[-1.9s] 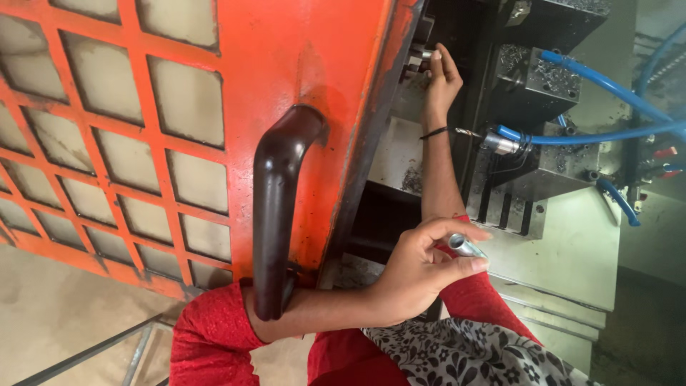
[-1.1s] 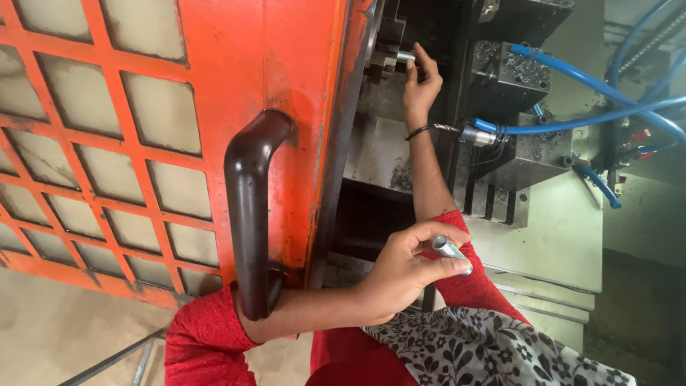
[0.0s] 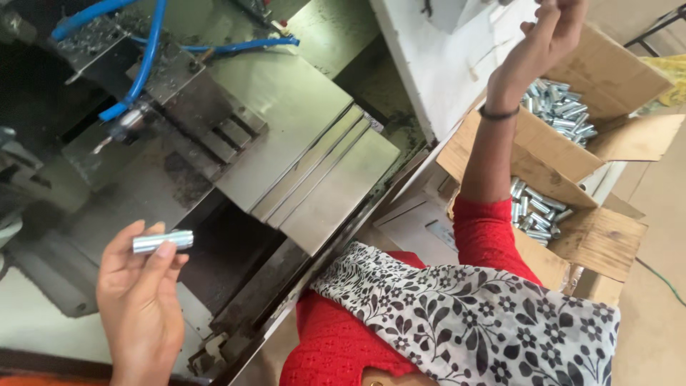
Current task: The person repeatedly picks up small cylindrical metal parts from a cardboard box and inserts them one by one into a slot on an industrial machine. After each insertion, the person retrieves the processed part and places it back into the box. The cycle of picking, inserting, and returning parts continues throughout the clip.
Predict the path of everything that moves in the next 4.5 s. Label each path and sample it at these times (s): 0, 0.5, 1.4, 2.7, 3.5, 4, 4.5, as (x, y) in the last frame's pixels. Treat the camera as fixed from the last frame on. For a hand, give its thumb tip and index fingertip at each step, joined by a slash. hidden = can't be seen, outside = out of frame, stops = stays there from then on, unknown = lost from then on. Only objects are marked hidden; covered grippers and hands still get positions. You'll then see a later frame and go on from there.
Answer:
silver metal cylinder: (163, 241) (173, 238) (206, 222) (234, 212) (234, 207) (236, 208) (231, 188)
left hand: (163, 246)/(140, 223) (173, 243)/(153, 221) (236, 212)/(218, 183) (242, 211)/(244, 187) (252, 215)/(247, 186) (255, 214)/(249, 188) (232, 204)/(201, 176)
right hand: (546, 2)/outside (578, 27)/(582, 16) (256, 213)/(232, 169) (260, 220)/(238, 185) (260, 219)/(232, 177) (263, 219)/(235, 183) (240, 182)/(232, 166)

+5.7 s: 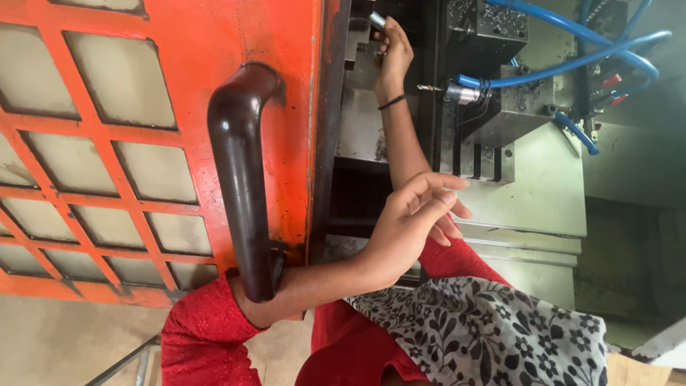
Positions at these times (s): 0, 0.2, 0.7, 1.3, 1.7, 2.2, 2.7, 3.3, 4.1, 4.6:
left hand: (450, 193)/(464, 189) (452, 195)/(466, 193) (454, 199)/(467, 199) (442, 181)/(453, 171) (449, 285)/(460, 276) (415, 262)/(422, 257) (374, 202)/(377, 195) outside outside outside
right hand: (390, 14)/(386, 5) outside (377, 3)/outside (373, 24)/outside (510, 238)/(516, 234) unknown

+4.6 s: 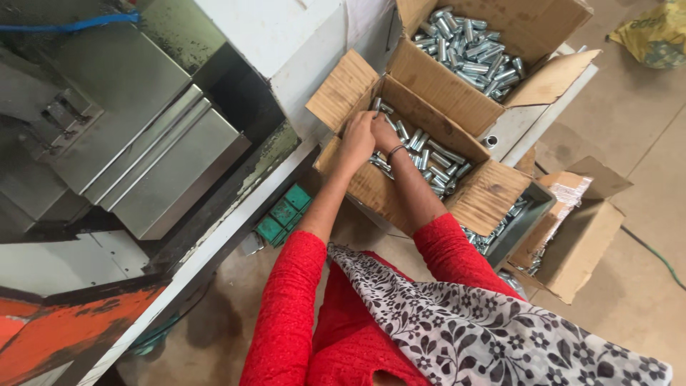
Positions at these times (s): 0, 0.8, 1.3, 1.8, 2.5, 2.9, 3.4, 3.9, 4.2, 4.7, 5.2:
bunch of silver metal cylinders: hidden hidden hidden hidden hidden hidden (369, 121) (371, 117) (374, 122) (388, 126) (388, 124)
left hand: (371, 120)/(378, 104) (364, 114)/(369, 99) (368, 115)/(367, 110) (369, 130)/(365, 110) (367, 132)/(360, 118) (366, 131)/(360, 118) (374, 129)/(367, 108) (378, 124)/(370, 91) (369, 112)/(370, 89) (382, 99)/(397, 103) (382, 96)/(400, 98)
right hand: (355, 130)/(363, 113) (351, 141)/(351, 119) (351, 147)/(352, 126) (350, 146)/(352, 127) (347, 141)/(349, 120) (351, 144)/(354, 118) (361, 132)/(356, 111) (367, 114)/(359, 104) (374, 97)/(368, 102) (389, 96)/(382, 95) (405, 75)/(399, 74)

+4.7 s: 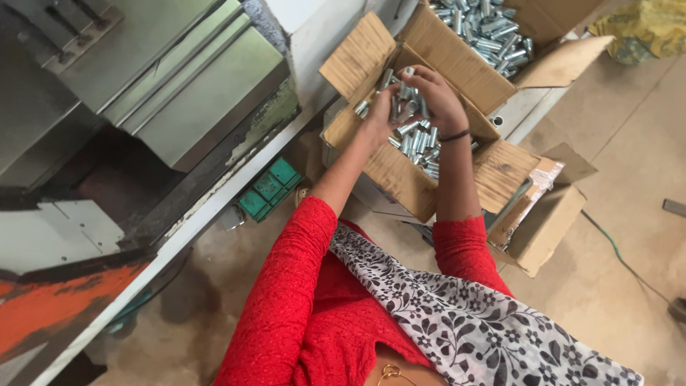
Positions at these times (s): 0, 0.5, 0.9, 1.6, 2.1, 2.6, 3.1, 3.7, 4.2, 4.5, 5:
bunch of silver metal cylinders: (405, 102) (406, 100) (402, 95) (398, 101) (389, 107) (388, 109) (391, 108) (395, 107) (390, 106) (387, 102) (382, 105)
left hand: (402, 72)/(417, 78) (403, 69)/(422, 72) (403, 66)/(412, 78) (400, 73)/(406, 70) (383, 62)/(414, 71) (375, 64)/(408, 69) (382, 64)/(411, 67) (398, 80)/(403, 72) (381, 71)/(398, 69) (371, 65)/(394, 64) (377, 67)/(395, 68)
right hand: (409, 70)/(401, 68) (431, 48)/(423, 47) (418, 66)/(412, 60) (411, 81)/(405, 75) (393, 97)/(397, 87) (394, 83)/(413, 74) (403, 66)/(395, 56) (428, 131)/(414, 114) (409, 128)/(408, 116) (409, 103)/(421, 86) (380, 99)/(390, 87)

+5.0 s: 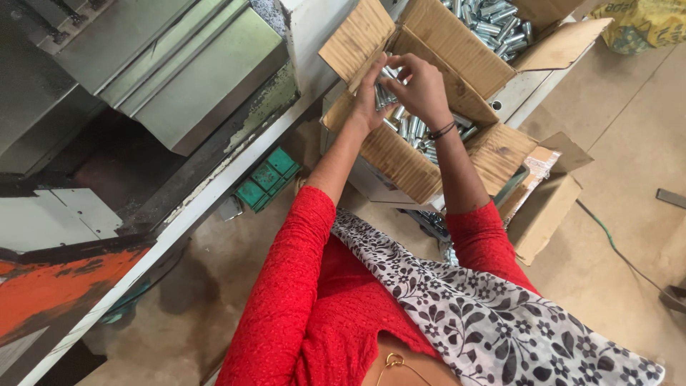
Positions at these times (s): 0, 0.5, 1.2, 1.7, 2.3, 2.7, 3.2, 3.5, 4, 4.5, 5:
bunch of silver metal cylinders: (386, 88) (395, 86) (392, 89) (332, 119) (179, 178) (68, 110) outside outside outside outside outside
silver metal cylinder: hidden hidden hidden hidden (430, 71) (442, 46) (182, 16) outside outside outside outside
left hand: (382, 48)/(400, 50) (396, 59)/(403, 54) (391, 64)/(396, 59) (313, 107)/(320, 88) (146, 165)/(149, 159) (13, 75)/(22, 71) outside outside outside outside outside
right hand: (384, 82)/(394, 70) (441, 75)/(438, 72) (405, 100)/(407, 101) (407, 108)/(392, 101) (422, 77)/(433, 67) (446, 32)/(452, 27) (185, 21)/(175, 4) outside outside outside outside

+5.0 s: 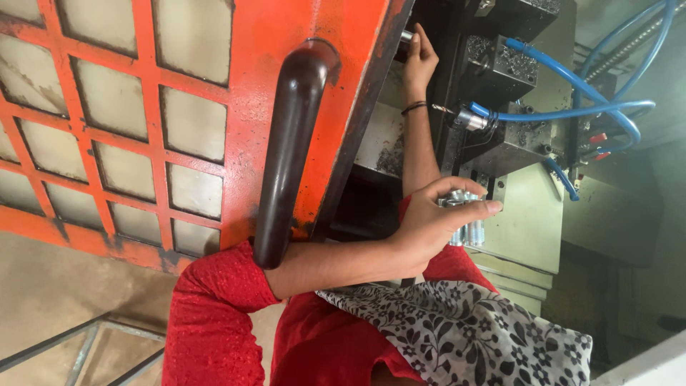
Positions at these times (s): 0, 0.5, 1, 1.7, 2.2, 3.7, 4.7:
bunch of silver metal cylinders: (463, 219) (462, 223) (457, 213) (416, 252) (412, 251) (450, 273) (449, 271)
silver metal cylinder: hidden hidden hidden hidden hidden (522, 268) (489, 256)
left hand: (492, 209)/(484, 197) (487, 213)/(482, 205) (483, 202)/(479, 190) (438, 234)/(436, 226) (436, 233)/(434, 224) (470, 274)/(472, 260) (471, 274)/(472, 257)
right hand: (417, 16)/(418, 5) (413, 22)/(420, 6) (410, 37)/(423, 20) outside outside (515, 287)/(525, 243) (475, 274)/(494, 233)

